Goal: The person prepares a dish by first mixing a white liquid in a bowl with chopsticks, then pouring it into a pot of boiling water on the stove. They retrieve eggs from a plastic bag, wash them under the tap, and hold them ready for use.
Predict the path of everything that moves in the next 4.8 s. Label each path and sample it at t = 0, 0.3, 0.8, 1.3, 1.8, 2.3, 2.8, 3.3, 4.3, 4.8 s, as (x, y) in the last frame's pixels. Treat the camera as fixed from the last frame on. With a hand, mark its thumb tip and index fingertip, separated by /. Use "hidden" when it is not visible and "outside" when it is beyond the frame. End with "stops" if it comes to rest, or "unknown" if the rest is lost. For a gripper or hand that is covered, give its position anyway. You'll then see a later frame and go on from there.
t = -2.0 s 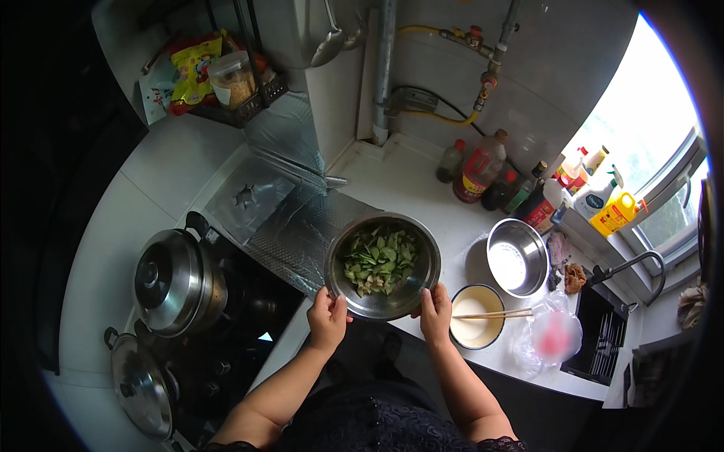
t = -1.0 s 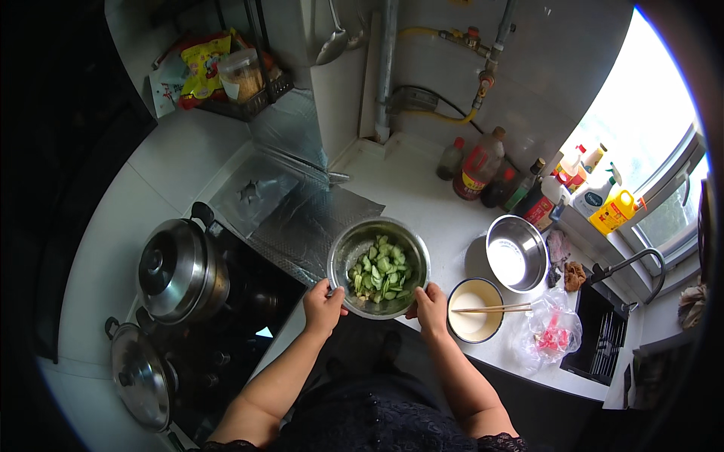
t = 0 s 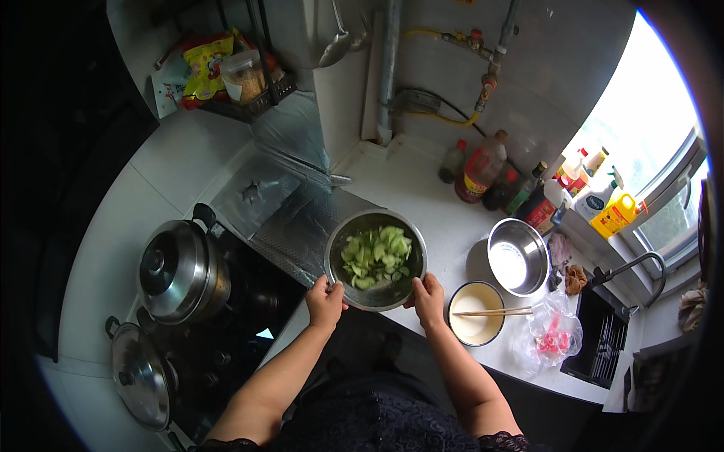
steel bowl of sliced cucumber: (376, 259) (374, 251) (379, 276) (377, 275) (367, 271) (371, 275) (377, 265) (375, 267) (377, 274) (374, 279)
left hand: (340, 282)/(340, 286) (336, 281)/(338, 285) (343, 295)/(343, 298) (340, 300)/(339, 306) (335, 299)/(336, 303) (336, 295)/(333, 302) (340, 288)/(336, 298) (343, 295)/(344, 298) (340, 294)/(340, 302) (334, 298)/(334, 305)
right hand: (414, 278)/(411, 280) (421, 274)/(419, 271) (415, 295)/(413, 295) (417, 295)/(415, 291) (413, 291)/(416, 283) (407, 293)/(407, 295) (417, 285)/(413, 284) (418, 283)/(423, 278) (416, 293)/(415, 292) (412, 301)/(411, 299)

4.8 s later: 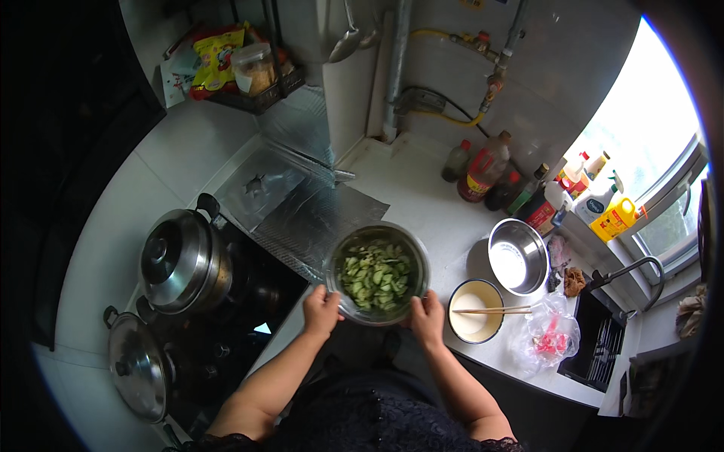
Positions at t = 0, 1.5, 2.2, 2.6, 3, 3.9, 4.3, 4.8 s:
steel bowl of sliced cucumber: (377, 273) (379, 275) (382, 270) (383, 268) (387, 270) (381, 263) (392, 270) (381, 281)
left hand: (336, 292)/(336, 299) (341, 295)/(340, 303) (345, 288)/(341, 299) (347, 291)/(348, 294) (351, 291)/(349, 298) (342, 290)/(341, 295) (350, 296)/(345, 304) (345, 303)/(345, 308)
right hand: (414, 297)/(413, 294) (419, 297)/(417, 298) (422, 291)/(420, 290) (426, 290)/(423, 287) (428, 290)/(425, 289) (424, 288)/(422, 282) (427, 294)/(422, 290) (422, 300)/(421, 296)

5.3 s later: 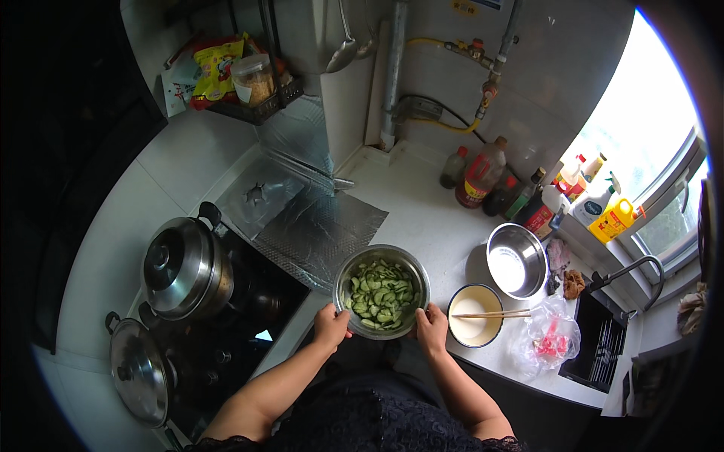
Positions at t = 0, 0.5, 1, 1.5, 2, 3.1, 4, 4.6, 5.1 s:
steel bowl of sliced cucumber: (381, 292) (390, 275) (384, 278) (386, 282) (381, 284) (390, 277) (407, 249) (418, 242) (419, 241)
left hand: (347, 309)/(345, 315) (353, 300)/(348, 309) (350, 302)/(350, 308) (350, 302)/(346, 309) (345, 303)/(340, 312) (353, 298)/(349, 305) (375, 266)/(373, 274) (389, 259)/(388, 265) (448, 314)/(441, 314)
right hand: (419, 308)/(419, 311) (430, 300)/(427, 298) (428, 304)/(431, 293) (423, 304)/(419, 302) (419, 305)/(416, 303) (424, 300)/(421, 299) (443, 275)/(453, 265) (515, 315)/(513, 314) (516, 321)/(514, 319)

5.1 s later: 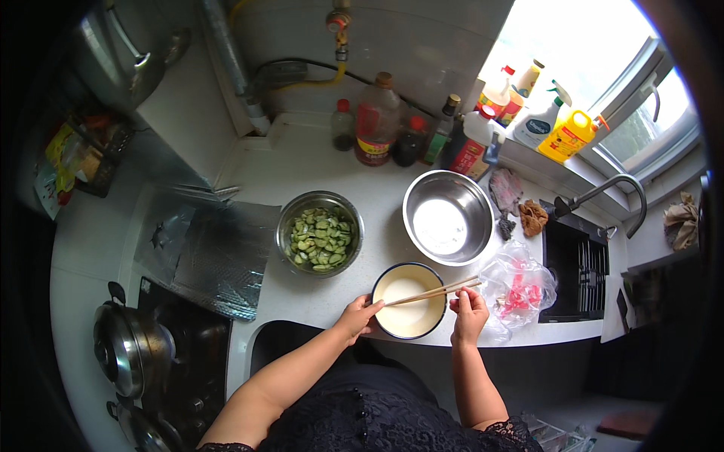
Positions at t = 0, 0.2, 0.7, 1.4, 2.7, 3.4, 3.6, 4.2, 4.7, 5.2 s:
cream enamel bowl with blue rim: (408, 301) (408, 301) (364, 311) (176, 409) (256, 427) (564, 385) (582, 357) (610, 281) (600, 261) (602, 252)
pair of wooden chopsticks: (432, 293) (432, 293) (397, 297) (225, 372) (306, 410) (573, 373) (596, 356) (599, 311) (590, 289) (582, 280)
left hand: (379, 302)/(376, 300) (386, 304)/(387, 301) (339, 323)/(346, 310) (181, 413)/(192, 385) (235, 419)/(252, 389) (528, 377)/(532, 359) (554, 350)/(549, 340) (596, 292)/(586, 280) (588, 280)/(577, 268) (590, 268)/(579, 257)
right hand: (464, 292)/(462, 289) (466, 298)/(465, 295) (430, 271)/(425, 273) (213, 353)/(221, 352) (310, 393)/(315, 388) (583, 359)/(579, 363) (601, 352)/(598, 352) (602, 320)/(605, 313) (605, 292)/(606, 286) (598, 232)/(598, 226)

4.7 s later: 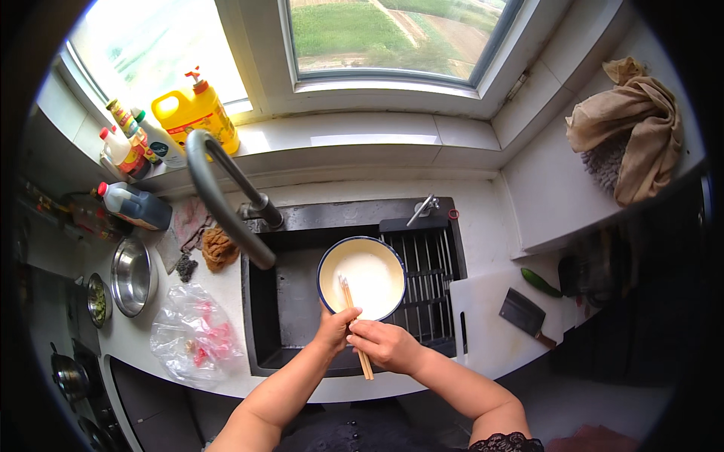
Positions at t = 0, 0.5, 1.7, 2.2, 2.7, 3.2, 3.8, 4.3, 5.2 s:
cream enamel bowl with blue rim: (361, 280) (380, 258) (400, 266) (374, 253) (372, 235) (330, 286) (191, 413) outside (104, 429)
pair of wooden chopsticks: (356, 328) (373, 302) (379, 304) (363, 295) (376, 278) (333, 334) (201, 446) (140, 441) (84, 410)
left hand: (357, 311)/(342, 289) (377, 283)/(358, 266) (389, 285)/(376, 271) (367, 273)/(351, 259) (375, 259)/(352, 248) (332, 316)/(327, 300) (184, 436)/(194, 413) outside (109, 450)/(111, 434)
right hand: (361, 345)/(355, 336) (434, 203)/(436, 192) (432, 205)/(429, 196) (432, 204)/(428, 197) (431, 202)/(429, 199) (446, 238)/(451, 221) (208, 449)/(204, 448) (126, 431)/(131, 429) (78, 405)/(81, 404)

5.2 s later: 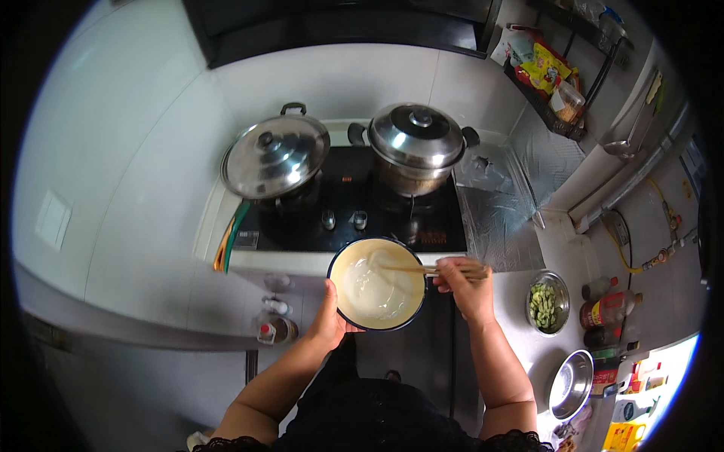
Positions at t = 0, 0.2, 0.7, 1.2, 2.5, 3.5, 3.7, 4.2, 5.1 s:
cream enamel bowl with blue rim: (377, 285) (373, 254) (379, 224) hidden (355, 223) (349, 212) (343, 189) (332, 183) (317, 188)
pair of wooden chopsticks: (433, 270) (430, 235) (440, 206) (436, 202) (396, 198) (387, 191) (354, 215) (335, 213) (328, 245)
left hand: (323, 281)/(355, 280) (321, 240)/(352, 247) (330, 206)/(360, 215) unknown
right hand: (448, 259)/(445, 266) (443, 223)/(439, 232) (453, 184)/(449, 197) (452, 173)/(449, 186) (414, 173)/(413, 188) (394, 202)/(395, 195) (381, 251)/(365, 230) (361, 244)/(354, 224) (416, 125)/(412, 115)

